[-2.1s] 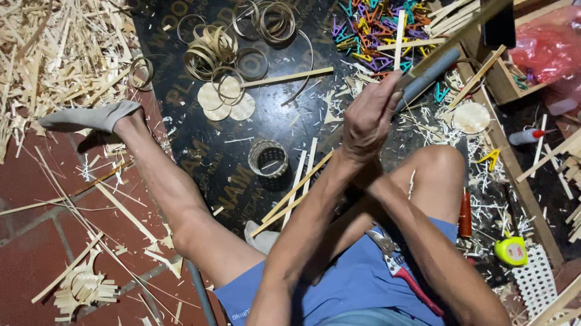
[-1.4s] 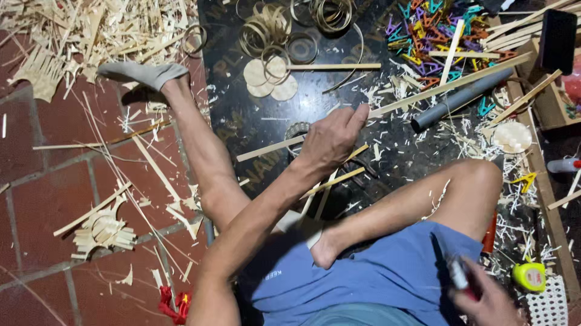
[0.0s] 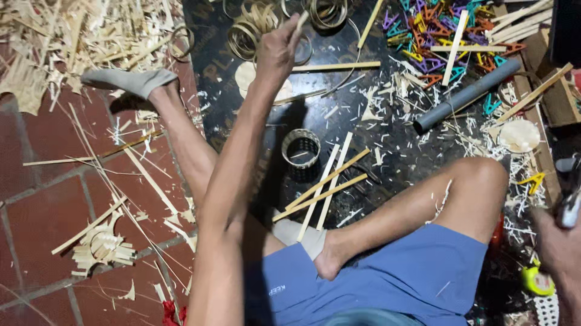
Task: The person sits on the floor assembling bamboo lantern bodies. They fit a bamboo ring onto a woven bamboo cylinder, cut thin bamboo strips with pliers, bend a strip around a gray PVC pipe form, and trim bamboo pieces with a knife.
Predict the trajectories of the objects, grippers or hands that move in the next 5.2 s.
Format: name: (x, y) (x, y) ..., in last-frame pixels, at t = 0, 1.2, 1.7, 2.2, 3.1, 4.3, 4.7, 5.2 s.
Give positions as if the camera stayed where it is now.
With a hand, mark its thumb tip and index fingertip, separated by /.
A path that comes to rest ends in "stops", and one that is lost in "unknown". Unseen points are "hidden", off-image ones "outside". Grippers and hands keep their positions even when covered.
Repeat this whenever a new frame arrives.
gray PVC pipe with tape: (468, 95) (468, 95) (468, 95) (468, 95) (468, 95) (348, 159) (324, 174) (322, 186)
red-handled snips: (570, 206) (502, 309) hidden hidden hidden hidden hidden hidden
thin bamboo strip: (299, 27) (577, 126) hidden hidden outside (443, 175) (414, 184) (404, 198)
thin bamboo strip: (319, 192) (319, 192) (319, 192) (333, 174) (394, 110) (377, 91) stops
yellow-brown bamboo strip: (328, 179) (328, 179) (328, 179) (343, 169) hidden (382, 99) stops
pale bamboo strip: (334, 181) (334, 181) (334, 181) (350, 163) (396, 107) hidden (364, 109) (364, 109)
yellowish bamboo strip: (320, 197) (320, 197) (320, 197) (339, 177) hidden hidden hidden hidden
left hand: (302, 26)/(302, 13) (364, 171)/(365, 159) (270, 197)/(267, 191) (325, 228)/(309, 204) (362, 143)/(363, 125) (342, 173)/(355, 161) (330, 203)/(329, 173) (330, 212)/(319, 186)
right hand: (531, 213)/(539, 217) (540, 153)/(535, 158) (418, 159)/(421, 147) (344, 192)/(333, 181) (572, 157)/(570, 155) (442, 174)/(440, 168) (415, 180)/(407, 181) (364, 195)/(359, 195)

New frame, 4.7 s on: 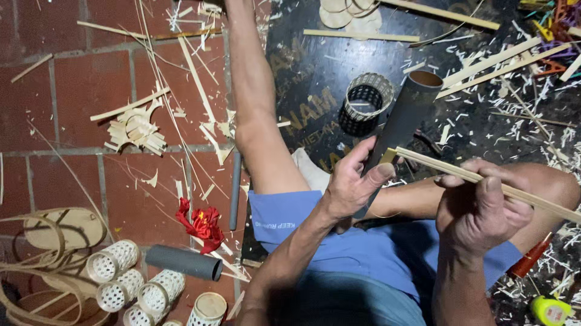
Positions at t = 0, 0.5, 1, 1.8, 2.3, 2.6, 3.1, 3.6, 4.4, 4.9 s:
gray PVC pipe with tape: (397, 138) (385, 151) (381, 157) (348, 175) (353, 211) (355, 229) (350, 158) (374, 206) (387, 186) (391, 220)
thin bamboo strip: (490, 184) (469, 192) (455, 192) (400, 207) (389, 217) (350, 176) (331, 176) (389, 217) (394, 192) (391, 219)
left hand: (389, 170)/(394, 139) (383, 180)/(376, 150) (378, 184)/(370, 157) (329, 174)/(358, 173) (322, 215)/(366, 226) (324, 236)/(362, 241) (337, 170)/(344, 163) (350, 209)/(379, 212) (380, 210)/(376, 176) (374, 216)/(397, 233)
right hand: (496, 179)/(482, 178) (421, 175)/(415, 173) (413, 181)/(411, 179) (460, 239)/(457, 233) (450, 172)/(444, 160) (340, 128)/(324, 123) (344, 231)/(350, 212) (451, 191)/(445, 196) (410, 202)/(426, 183) (402, 223)/(405, 186)

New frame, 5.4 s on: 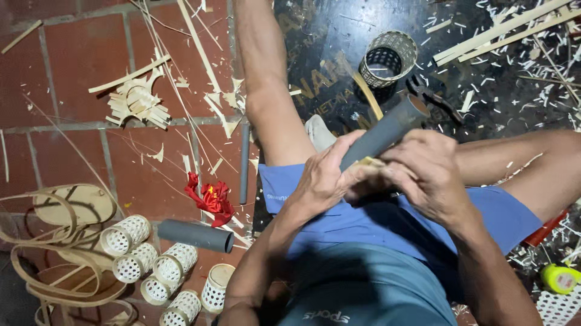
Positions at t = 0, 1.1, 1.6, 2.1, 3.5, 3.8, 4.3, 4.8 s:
gray PVC pipe with tape: (374, 143) (354, 182) (375, 172) (405, 182) (384, 183) (374, 174) (393, 168) (421, 192)
thin bamboo strip: (370, 163) outside stops
thin bamboo strip: (499, 32) (515, 33) outside (523, 200) (472, 246) (467, 239) (465, 211) (405, 155)
left hand: (373, 168)/(365, 129) (353, 170)/(365, 171) (373, 169)/(380, 159) (405, 206)/(411, 169) (397, 220)/(404, 202) (392, 229)/(394, 211) (401, 225)/(394, 215) (425, 215)/(412, 189)
right hand: (388, 173)/(387, 156) (516, 33)/(518, 41) outside (513, 200)/(505, 192) outside/(546, 280) outside outside (315, 69)/(336, 81)

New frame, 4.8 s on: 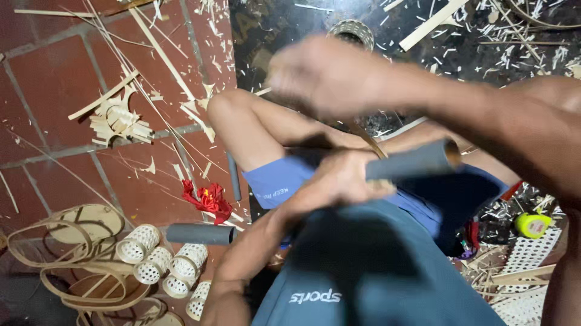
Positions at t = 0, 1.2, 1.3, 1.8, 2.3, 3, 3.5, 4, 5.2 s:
gray PVC pipe with tape: (390, 168) (356, 100) (364, 102) (397, 162) (389, 130) (323, 127) (326, 125) (338, 120) (341, 109)
thin bamboo strip: (368, 140) (379, 87) (382, 88) (378, 157) (375, 131) outside outside stops
yellow-brown bamboo strip: hidden hidden hidden hidden hidden hidden hidden (487, 1) (487, 43)
left hand: (395, 189)/(383, 166) (355, 106)/(353, 99) (365, 113)/(363, 95) (389, 206)/(400, 187) (390, 160)/(400, 137) (321, 160)/(334, 142) (347, 128)/(339, 121) (363, 124)/(355, 118) (372, 125)/(364, 112)
right hand: (262, 86)/(286, 90) (397, 105)/(395, 96) (412, 116)/(412, 106) (409, 175)/(415, 124) (398, 131)/(406, 100) (564, 100)/(580, 84) (454, 4)/(469, 15) outside/(478, 3) (457, 55)/(448, 72)

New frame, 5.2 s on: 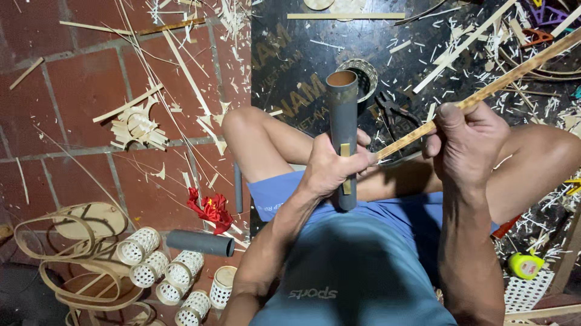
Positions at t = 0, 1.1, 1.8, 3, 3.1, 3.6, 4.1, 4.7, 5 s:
gray PVC pipe with tape: (344, 140) (336, 142) (349, 146) (373, 173) (391, 189) (388, 125) (393, 153) (330, 139) (325, 117)
yellow-brown bamboo strip: (477, 97) (453, 77) (460, 138) (400, 181) (382, 213) (392, 190) (403, 165) (379, 121) (378, 118)
left hand: (371, 158)/(365, 146) (365, 158)/(360, 147) (378, 170)/(370, 157) (384, 222)/(378, 204) (391, 242)/(385, 223) (390, 155)/(380, 110) (406, 202)/(415, 168) (361, 124)/(372, 103) (343, 104)/(353, 83)
right hand: (450, 105)/(442, 118) (411, 123)/(408, 119) (432, 139)/(428, 135) (431, 114)/(423, 115) (384, 110)/(370, 108) (340, 212)/(357, 187) (450, 144)/(438, 143) (405, 135)/(384, 119) (401, 147)/(400, 130)

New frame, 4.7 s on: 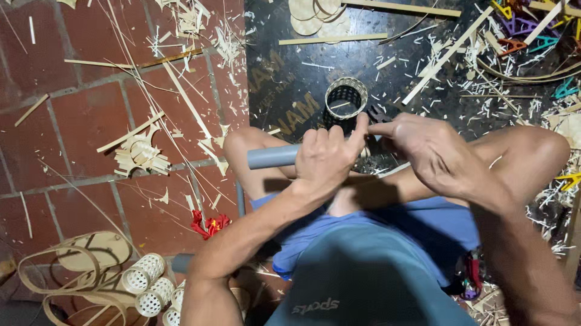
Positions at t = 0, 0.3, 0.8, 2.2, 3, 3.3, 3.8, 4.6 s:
gray PVC pipe with tape: (327, 151) (320, 131) (331, 136) (364, 188) (354, 157) (338, 152) (349, 165) (332, 175)
yellow-brown bamboo strip: (370, 131) (371, 129) (372, 140) (368, 183) (381, 161) (378, 143) (420, 135) (524, 75)
left hand: (355, 136)/(362, 116) (336, 118)/(344, 98) (340, 129)/(369, 107) (377, 218)/(386, 186) (366, 191)/(373, 150) (358, 173)/(352, 130) (342, 180)/(331, 126) (353, 180)/(342, 166)
right hand: (394, 142)/(374, 129) (393, 154)/(391, 138) (388, 175)/(388, 161) (384, 186)/(393, 151) (405, 161)/(405, 108) (403, 162)/(414, 139) (449, 161)/(455, 151) (416, 78)/(426, 83)

